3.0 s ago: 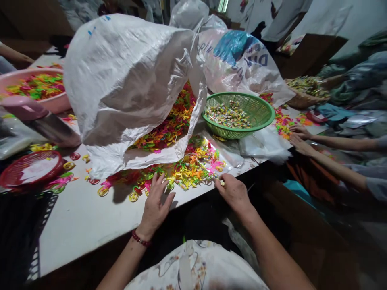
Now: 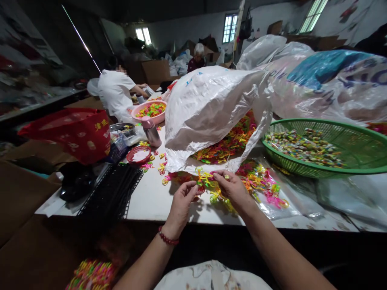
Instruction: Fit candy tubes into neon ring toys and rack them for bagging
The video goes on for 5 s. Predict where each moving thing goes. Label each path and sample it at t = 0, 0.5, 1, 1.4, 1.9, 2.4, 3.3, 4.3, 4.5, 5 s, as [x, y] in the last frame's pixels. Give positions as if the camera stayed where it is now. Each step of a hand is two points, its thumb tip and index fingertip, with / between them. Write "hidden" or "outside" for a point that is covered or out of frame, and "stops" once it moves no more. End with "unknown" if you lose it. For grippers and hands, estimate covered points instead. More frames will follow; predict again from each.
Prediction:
yellow and pink ring toy bunch: [204, 180] [194, 188] [189, 210] [191, 211] [189, 212] [188, 212] [185, 211] [183, 198] [180, 197] [163, 202]
black plastic slotted rack: hidden hidden hidden hidden hidden hidden hidden [161, 210] [159, 196] [153, 197]
small candy tube: [227, 176] [214, 193] [199, 212] hidden hidden hidden hidden hidden hidden hidden
left hand: [198, 185]/[196, 182] [194, 191]/[193, 189] [187, 195]/[189, 201] [187, 199]/[189, 206] [185, 200]/[187, 206] [184, 200]/[185, 208] unknown
right hand: [214, 172]/[213, 175] [202, 191]/[204, 193] [200, 206]/[196, 200] [195, 211]/[196, 216] [193, 213]/[193, 220] [191, 218]/[190, 214] [183, 219]/[184, 223] [176, 206]/[179, 203] [171, 206]/[173, 203] [155, 213]/[160, 210]

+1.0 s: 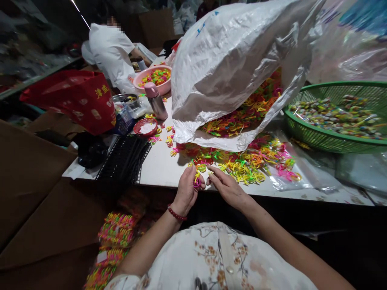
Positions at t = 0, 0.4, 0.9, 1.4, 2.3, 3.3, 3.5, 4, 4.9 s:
yellow and pink ring toy bunch: [198, 178] [201, 179] [199, 180] [198, 180] [194, 180] [193, 168] [190, 166] [173, 171] [146, 178]
black plastic slotted rack: hidden hidden hidden hidden hidden [171, 178] [168, 167] [163, 167] [161, 160]
right hand: [210, 175]/[205, 170] [205, 179]/[205, 184] [203, 181]/[203, 187] [201, 185]/[199, 182] [193, 186]/[193, 190] [186, 175]/[188, 173] [181, 174]/[182, 172] [165, 180]/[170, 178] [149, 181]/[144, 182]

